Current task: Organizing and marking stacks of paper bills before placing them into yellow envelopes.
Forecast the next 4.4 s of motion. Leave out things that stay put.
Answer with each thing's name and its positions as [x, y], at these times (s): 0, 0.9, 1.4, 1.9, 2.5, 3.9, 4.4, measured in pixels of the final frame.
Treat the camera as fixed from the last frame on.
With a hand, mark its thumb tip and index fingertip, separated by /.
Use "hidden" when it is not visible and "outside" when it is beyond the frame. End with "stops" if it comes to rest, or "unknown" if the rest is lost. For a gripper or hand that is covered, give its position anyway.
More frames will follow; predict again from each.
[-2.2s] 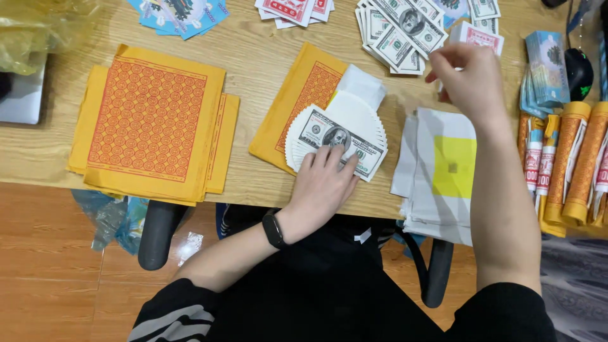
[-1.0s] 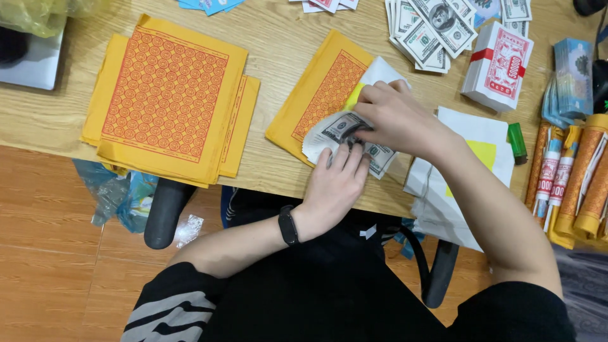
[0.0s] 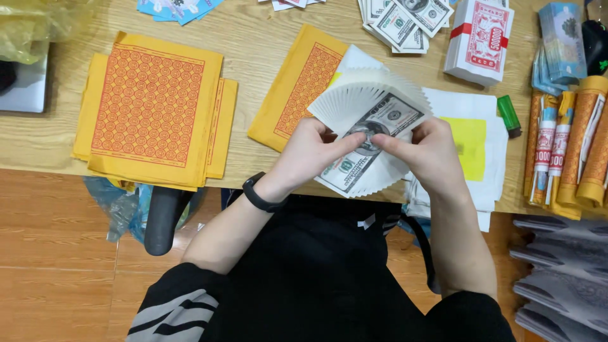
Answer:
fanned stack of dollar bills: [371, 136] [361, 155] [361, 154] [349, 139] [336, 127] stops
small batch of dollar bills: hidden hidden hidden hidden [335, 126] [337, 162] [348, 134]
left hand: [362, 136]/[358, 139] [357, 152]/[354, 154] [354, 151]/[343, 158] [345, 140]/[344, 135] [331, 131]/[308, 93] [341, 132]/[353, 125] [360, 172]/[382, 134]
right hand: [374, 137]/[379, 120] [374, 125]/[382, 93] [374, 123]/[379, 98] [366, 107]/[371, 105] [359, 113]/[360, 88] [364, 126]/[370, 88] [402, 124]/[394, 103]

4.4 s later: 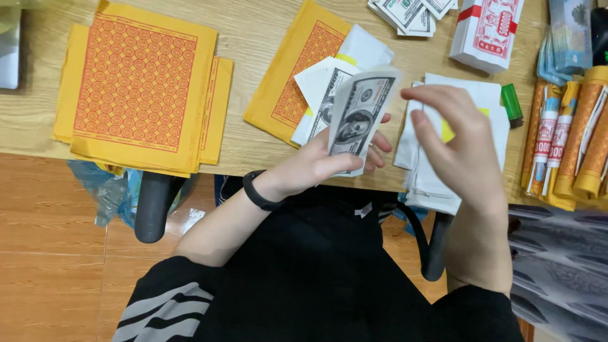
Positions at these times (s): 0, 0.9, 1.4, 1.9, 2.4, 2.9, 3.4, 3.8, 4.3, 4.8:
small batch of dollar bills: [357, 122] [303, 97] outside outside stops
left hand: [366, 162]/[389, 122] [322, 113]/[333, 83] [302, 100]/[310, 83] [347, 143]/[340, 143] [344, 143]/[334, 149] [342, 143]/[333, 148] [338, 141]/[337, 105] [336, 140]/[343, 110] [334, 139]/[342, 111] [348, 144]/[337, 100]
right hand: [413, 112]/[405, 90] [348, 138]/[344, 130] [453, 11]/[447, 16] [425, 25]/[416, 32] [335, 97]/[331, 68] [338, 96]/[330, 71] [357, 119]/[354, 110] [333, 87]/[318, 65] [335, 79]/[329, 74] [350, 111]/[345, 54]

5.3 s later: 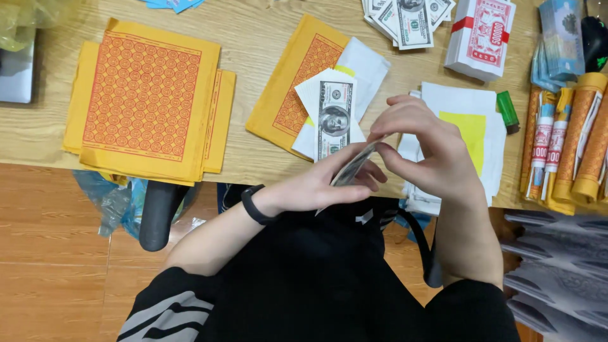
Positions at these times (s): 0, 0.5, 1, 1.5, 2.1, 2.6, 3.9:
small batch of dollar bills: [351, 169] [348, 157] [350, 164] outside outside stops
left hand: [366, 191]/[379, 147] [364, 186]/[377, 146] [351, 194]/[374, 159] [352, 164]/[360, 132] [350, 151]/[348, 143] [346, 157]/[342, 153] [344, 155]/[346, 146]
right hand: [376, 142]/[376, 130] [390, 134]/[374, 103] [373, 142]/[362, 134] outside [424, 12]/[414, 9] [342, 78]/[314, 75] [324, 90]/[305, 79]

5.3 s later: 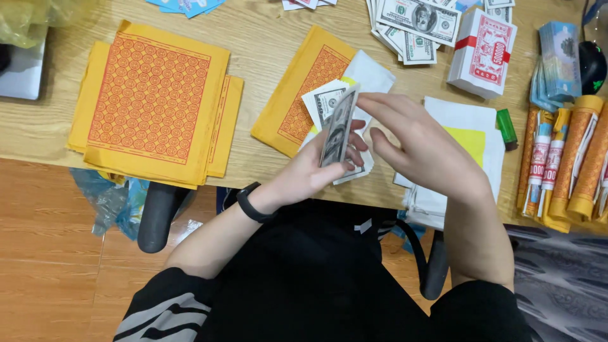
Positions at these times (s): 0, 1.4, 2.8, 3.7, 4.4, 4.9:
fanned stack of dollar bills: [334, 125] [334, 125] [385, 163] [397, 158] [390, 154] [381, 152]
small batch of dollar bills: [339, 130] [417, 26] stops
left hand: [345, 165]/[362, 126] [345, 156]/[350, 137] [361, 132]/[368, 126] [368, 129]/[376, 129] [359, 124]/[364, 111] [361, 118]/[351, 108]

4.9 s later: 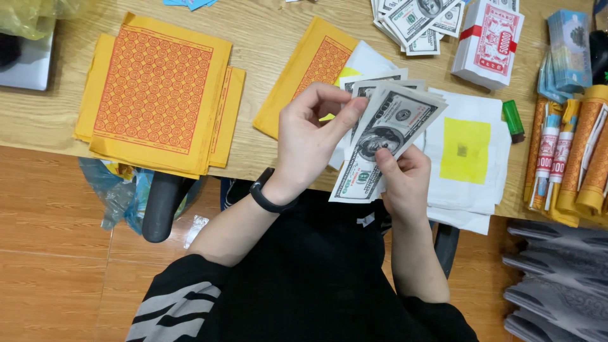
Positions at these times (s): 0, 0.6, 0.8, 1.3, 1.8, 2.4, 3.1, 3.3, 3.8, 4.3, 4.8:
fanned stack of dollar bills: [383, 139] [380, 144] [380, 144] [377, 145] [374, 145] [413, 147] [424, 60] [458, 8] [433, 16] stops
yellow paper with red pattern: [307, 73] [307, 73] [307, 73] [307, 73] [307, 73] [307, 73] [307, 73] [307, 73] [307, 73] [307, 73] [322, 82]
folded white paper with yellow square: [361, 68] [361, 68] [361, 68] [361, 68] [361, 68] [361, 68] [361, 68] [361, 68] [361, 68] [361, 68] [353, 106]
left hand: [361, 101]/[352, 91] [364, 102]/[375, 102] [364, 106]/[374, 103] [360, 110]/[375, 101] [361, 108]/[356, 78] [397, 149]/[417, 138] [357, 105]/[354, 80] [363, 127]/[373, 117] [357, 127]/[359, 117] [349, 125]/[352, 121] [304, 88]/[288, 66]
right hand: [381, 145]/[377, 142] [375, 150]/[373, 148] [375, 150]/[373, 149] [372, 153]/[370, 152] [371, 153]/[368, 150] [403, 149]/[402, 134] [435, 95]/[435, 88] [464, 35]/[465, 32] [477, 9]/[481, 5] [360, 127]/[357, 110] [354, 137]/[352, 120]

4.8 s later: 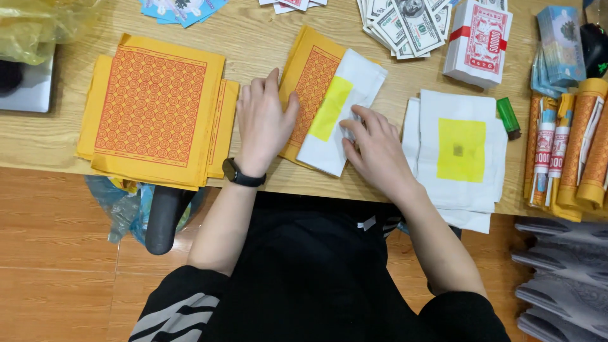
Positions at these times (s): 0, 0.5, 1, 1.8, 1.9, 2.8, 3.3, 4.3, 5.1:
yellow paper with red pattern: [312, 90] [310, 99] [307, 102] [347, 114] [349, 114] [326, 116] [329, 127] stops
folded white paper with yellow square: [342, 112] [344, 116] [346, 114] [365, 132] [366, 132] hidden hidden hidden hidden
green lighter: [508, 118] [508, 118] [508, 118] [508, 118] [508, 118] [507, 115] [464, 102] [342, 131] hidden
banded bundle of red notes: [484, 39] [484, 39] [484, 39] [484, 39] [484, 39] [484, 39] [484, 39] [479, 31] [413, 78]
left hand: [294, 96]/[278, 76] [303, 83]/[279, 67] [298, 85]/[271, 62] [340, 113]/[343, 96] [342, 112]/[341, 90] [334, 123]/[345, 116] [341, 148]/[341, 139] [338, 135]/[343, 126] [397, 80]/[412, 54]
right hand: [346, 142]/[344, 126] [346, 143]/[346, 131] [346, 144]/[346, 132] [376, 130]/[375, 106] [379, 127]/[380, 105] [524, 113]/[520, 106] [464, 117]/[472, 97] [472, 18]/[490, 14] [403, 102]/[422, 45]

